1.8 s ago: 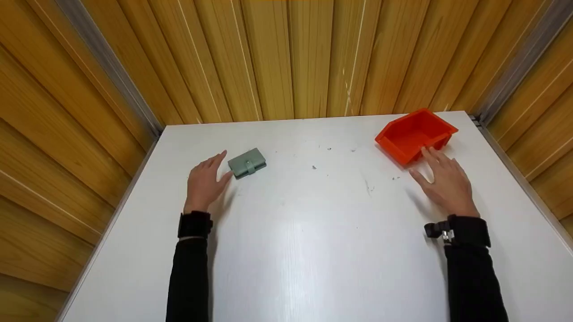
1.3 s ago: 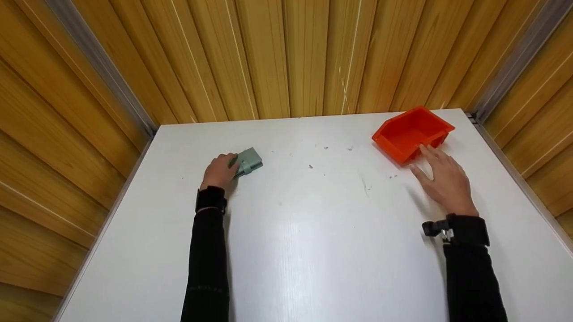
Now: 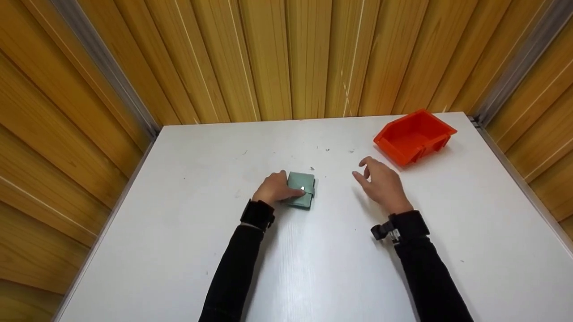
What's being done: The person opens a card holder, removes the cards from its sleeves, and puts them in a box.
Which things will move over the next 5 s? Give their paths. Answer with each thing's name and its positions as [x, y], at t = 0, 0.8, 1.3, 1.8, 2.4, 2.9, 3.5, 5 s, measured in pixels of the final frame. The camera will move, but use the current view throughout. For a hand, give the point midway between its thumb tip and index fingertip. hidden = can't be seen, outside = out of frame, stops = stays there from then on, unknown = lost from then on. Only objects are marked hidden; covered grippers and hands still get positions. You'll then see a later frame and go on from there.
green card holder: [301, 191] [322, 198] [322, 198] [321, 197] [324, 194] [326, 194] [326, 195] [321, 198]
left hand: [300, 189] [321, 196] [319, 200] [319, 198] [325, 191] [328, 190] [326, 190] [315, 195]
right hand: [361, 173] [336, 197] [335, 197] [331, 196] [334, 195] [336, 197] [338, 197] [356, 200]

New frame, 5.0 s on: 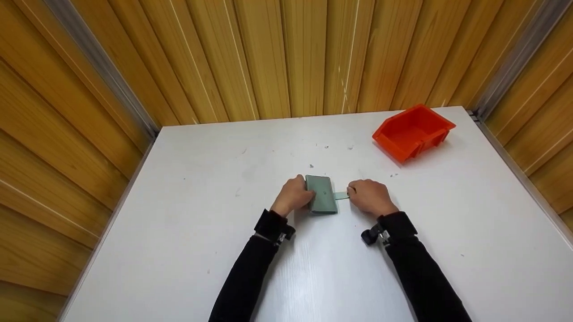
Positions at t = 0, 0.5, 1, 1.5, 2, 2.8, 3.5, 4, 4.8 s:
green card holder: [321, 195] [319, 196] [322, 196] [324, 196] [326, 196] [306, 197] [304, 199] [307, 198] [324, 195]
left hand: [314, 193] [312, 195] [332, 195] [333, 195] [333, 196] [293, 195] [287, 203] [290, 202] [309, 200]
right hand: [356, 197] [355, 197] [355, 196] [356, 196] [356, 196] [357, 196] [357, 196] [359, 195] [373, 186]

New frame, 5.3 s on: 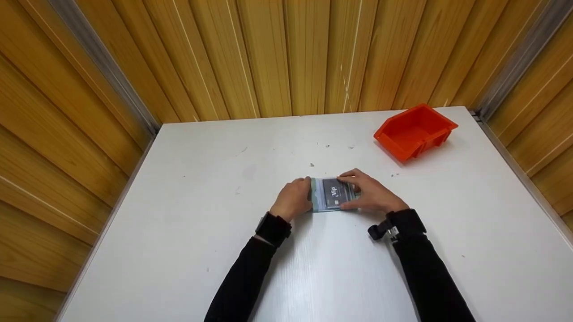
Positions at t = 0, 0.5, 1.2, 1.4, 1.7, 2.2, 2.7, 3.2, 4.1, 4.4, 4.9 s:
black VIP card: [335, 193] [337, 193] [341, 190] [343, 189] [343, 190] [343, 189] [336, 192] [326, 193] [321, 174] [319, 161] [319, 156]
left hand: [314, 197] [329, 189] [332, 190] [334, 191] [333, 191] [332, 192] [322, 193] [313, 192] [306, 177] [305, 165] [304, 160]

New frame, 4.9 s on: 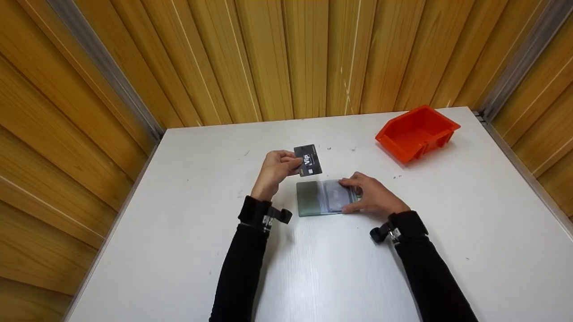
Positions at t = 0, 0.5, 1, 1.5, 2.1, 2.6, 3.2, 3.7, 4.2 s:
black VIP card: [308, 160] [309, 162] [321, 168] [344, 183] [344, 185] [355, 180] [364, 174] [363, 175] [380, 143]
left hand: [305, 163] [306, 165] [317, 171] [342, 185] [345, 187] [338, 184] [324, 201] stops
right hand: [344, 199] [349, 184] [357, 161] [352, 166] [354, 174] [365, 168] [375, 164] [376, 165] [395, 131]

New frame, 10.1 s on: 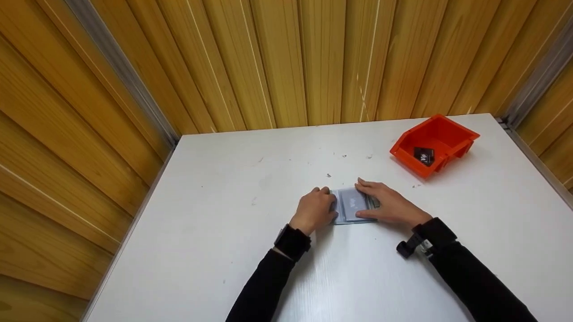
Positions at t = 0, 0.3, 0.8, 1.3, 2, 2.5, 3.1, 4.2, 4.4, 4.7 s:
left hand: [340, 212] [340, 211] [335, 193] [335, 197] [337, 215] [337, 215] [349, 199] [352, 203] stops
right hand: [360, 203] [360, 206] [357, 204] [341, 216] [360, 207] stops

